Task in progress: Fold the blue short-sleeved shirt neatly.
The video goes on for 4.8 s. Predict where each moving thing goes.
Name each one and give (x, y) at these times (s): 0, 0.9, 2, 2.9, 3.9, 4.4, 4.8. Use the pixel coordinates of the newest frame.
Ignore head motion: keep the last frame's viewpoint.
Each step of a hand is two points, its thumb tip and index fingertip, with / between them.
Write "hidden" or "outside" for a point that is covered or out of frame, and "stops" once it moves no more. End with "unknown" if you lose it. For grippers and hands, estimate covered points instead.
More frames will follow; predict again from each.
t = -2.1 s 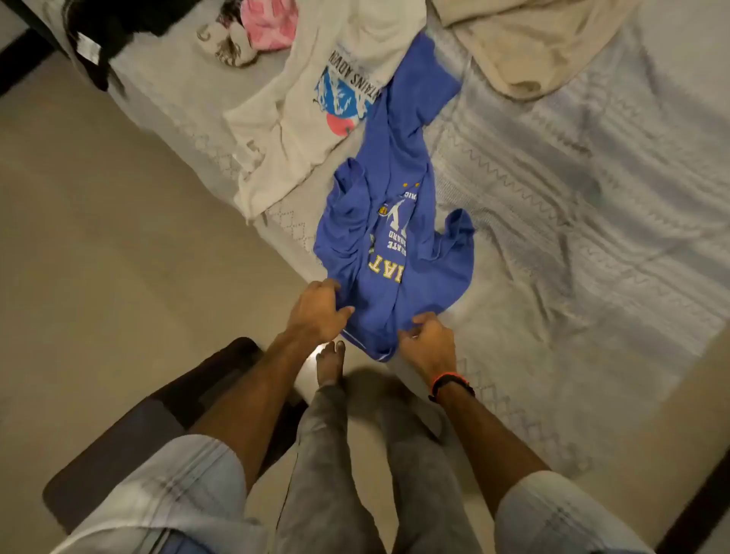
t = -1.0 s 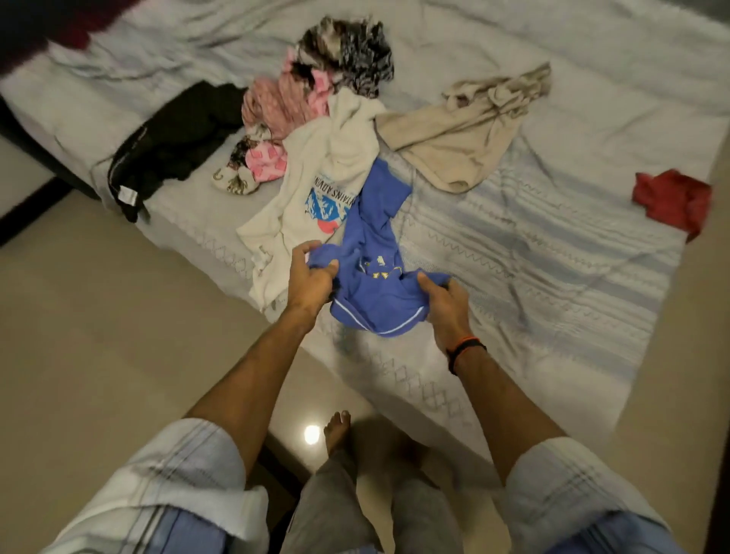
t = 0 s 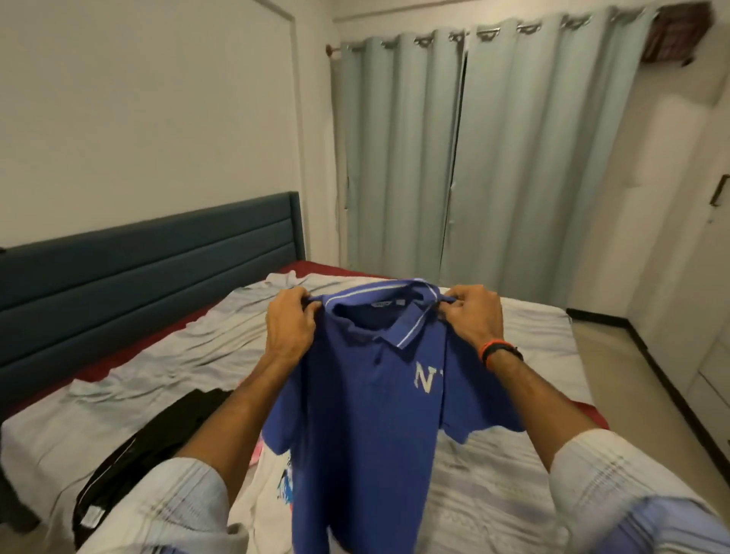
blue short-sleeved polo shirt: (371, 417) (498, 425) (469, 361) (460, 358) (449, 369) (445, 363) (446, 356)
left hand: (312, 304)/(309, 309) (424, 298)/(408, 313) (437, 332)/(434, 330) (415, 267)/(396, 280) (411, 267)/(399, 274) (404, 258)/(392, 264) (401, 257)/(405, 264)
right hand: (442, 305)/(439, 309) (544, 292)/(560, 311) (525, 237)/(518, 241) (533, 304)/(555, 314) (528, 289)/(554, 289) (524, 278)/(535, 278) (527, 274)/(524, 271)

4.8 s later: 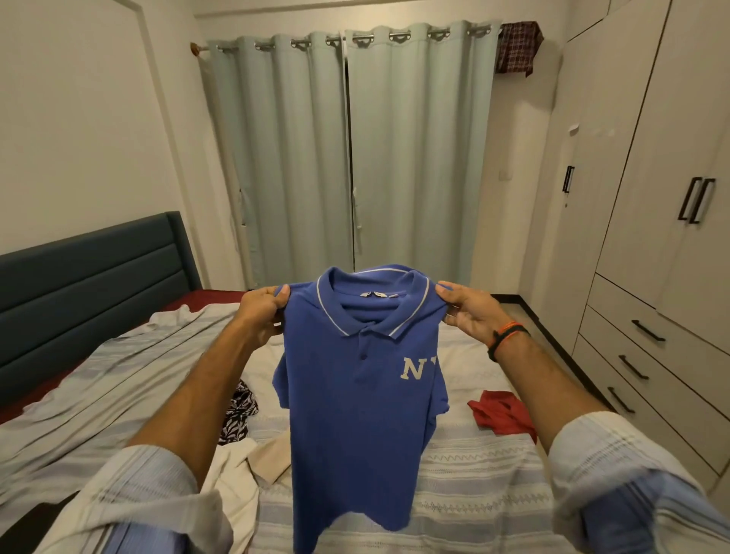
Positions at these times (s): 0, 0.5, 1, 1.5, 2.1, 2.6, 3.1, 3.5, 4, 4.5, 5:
blue short-sleeved polo shirt: (359, 406) (362, 405) (355, 414) (370, 435) (361, 417) (362, 397) (343, 431) (357, 430) (366, 416) (373, 434) (367, 430)
left hand: (289, 289)/(294, 297) (282, 301)/(273, 312) (285, 300)/(274, 314) (281, 335)/(271, 337) (290, 308)/(277, 334) (280, 293)/(273, 320) (275, 296)/(271, 327) (270, 291)/(261, 308) (283, 307)/(289, 312) (289, 311)/(280, 318) (272, 314)/(275, 336)
right hand: (435, 289)/(431, 286) (427, 294)/(430, 296) (425, 290)/(430, 297) (426, 296)/(430, 310) (434, 298)/(438, 310) (428, 291)/(432, 303) (421, 295)/(418, 304) (424, 287)/(426, 299) (430, 287)/(432, 301) (442, 287)/(444, 303) (432, 292)/(434, 310)

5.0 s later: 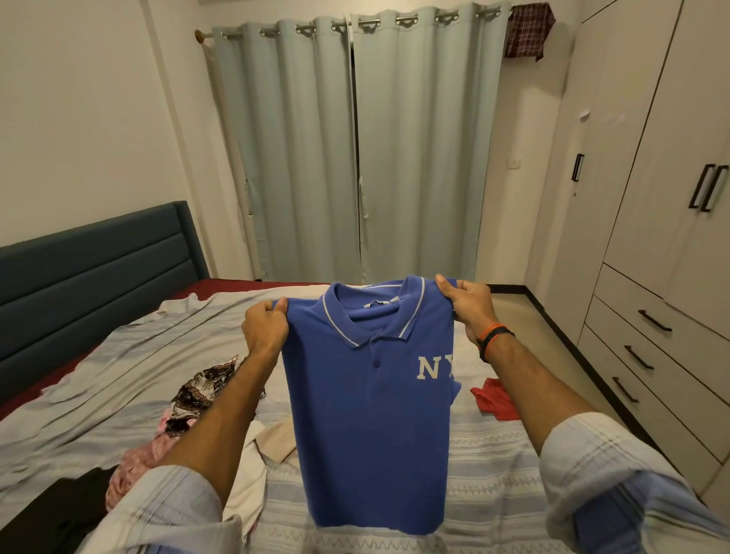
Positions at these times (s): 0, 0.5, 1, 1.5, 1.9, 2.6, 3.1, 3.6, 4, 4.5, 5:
blue short-sleeved polo shirt: (371, 411) (365, 404) (373, 407) (380, 424) (381, 338) outside outside outside outside outside outside
left hand: (279, 298)/(282, 320) (274, 296)/(278, 306) (288, 284)/(282, 289) (310, 307)/(303, 319) (305, 258)/(311, 263) outside outside outside outside outside outside
right hand: (436, 278)/(438, 296) (437, 276)/(436, 293) (450, 277)/(452, 289) (440, 303)/(454, 317) (450, 249)/(452, 258) outside outside outside outside outside outside

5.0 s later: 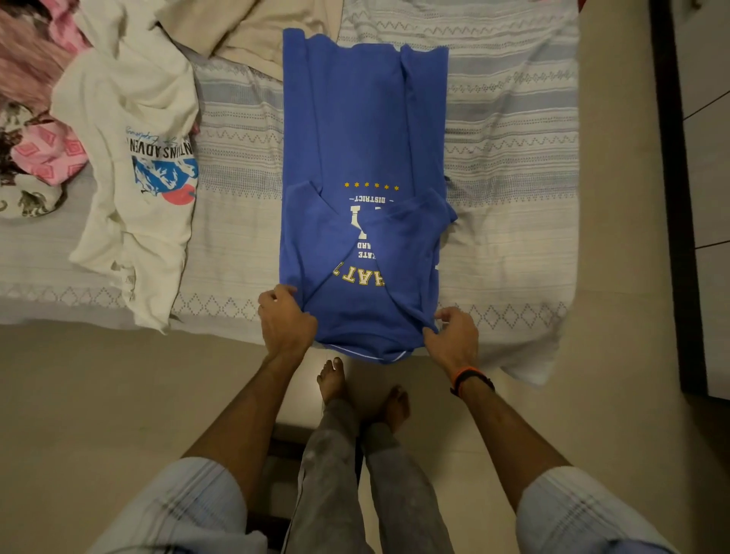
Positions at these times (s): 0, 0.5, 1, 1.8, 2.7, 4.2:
blue short-sleeved polo shirt: (364, 196) (363, 191) (370, 189) (360, 191) (360, 184) (364, 171)
left hand: (305, 320)/(291, 295) (375, 258)/(365, 251) (381, 216)/(370, 226) (315, 291)/(301, 284) (343, 231)/(334, 221) (392, 138)/(377, 132)
right hand: (427, 332)/(437, 320) (426, 286)/(434, 280) (414, 313)/(410, 301) (412, 336)/(410, 327) (427, 278)/(424, 268) (437, 161)/(442, 158)

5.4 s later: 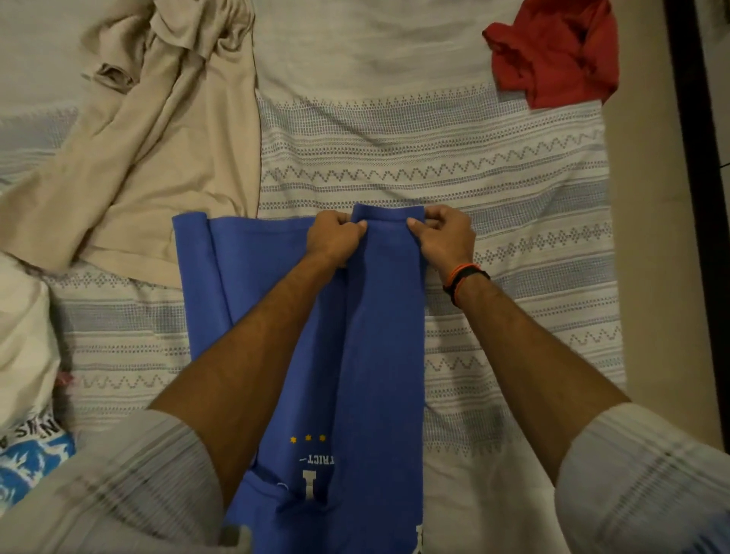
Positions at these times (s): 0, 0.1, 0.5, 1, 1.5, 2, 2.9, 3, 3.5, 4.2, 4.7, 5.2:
blue short-sleeved polo shirt: (322, 406) (322, 405) (317, 412) (315, 418) (312, 430) (312, 430) (317, 412) (317, 414) (317, 427) (317, 427) (324, 423) (314, 436)
left hand: (364, 222)/(355, 234) (369, 226)/(359, 236) (334, 228)/(326, 233) (341, 252)/(308, 237) (360, 382)/(339, 386) (345, 367)/(313, 344) (327, 219)/(322, 210) (325, 220)/(316, 207) (303, 319)/(293, 298) outside outside/(222, 552) outside
right hand: (411, 219)/(417, 216) (406, 218)/(417, 209) (389, 226)/(418, 209) (395, 247)/(417, 242) (382, 354)/(405, 338) (399, 340)/(424, 329) (401, 224)/(409, 224) (397, 225)/(415, 219) (372, 313)/(378, 298) outside (259, 533)/(275, 496) outside

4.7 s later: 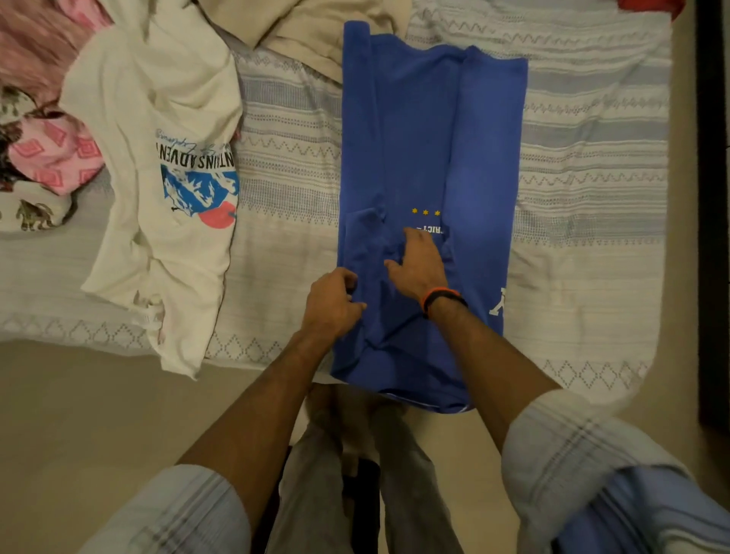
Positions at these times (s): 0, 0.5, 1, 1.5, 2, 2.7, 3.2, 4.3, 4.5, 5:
left hand: (363, 303)/(352, 280) (362, 332)/(326, 288) (346, 363)/(338, 309) (336, 364)/(339, 318) (335, 374)/(343, 332) (342, 378)/(355, 349) (350, 345)/(354, 327) (383, 163)/(390, 161) (389, 153)/(394, 160) (419, 176)/(433, 169)
right hand: (390, 262)/(401, 243) (339, 244)/(365, 252) (418, 293)/(420, 293) (438, 322)/(445, 321) (445, 342)/(452, 341) (434, 343)/(448, 347) (445, 333)/(463, 326) (391, 252)/(409, 250) (393, 252)/(411, 256) (417, 263)/(430, 265)

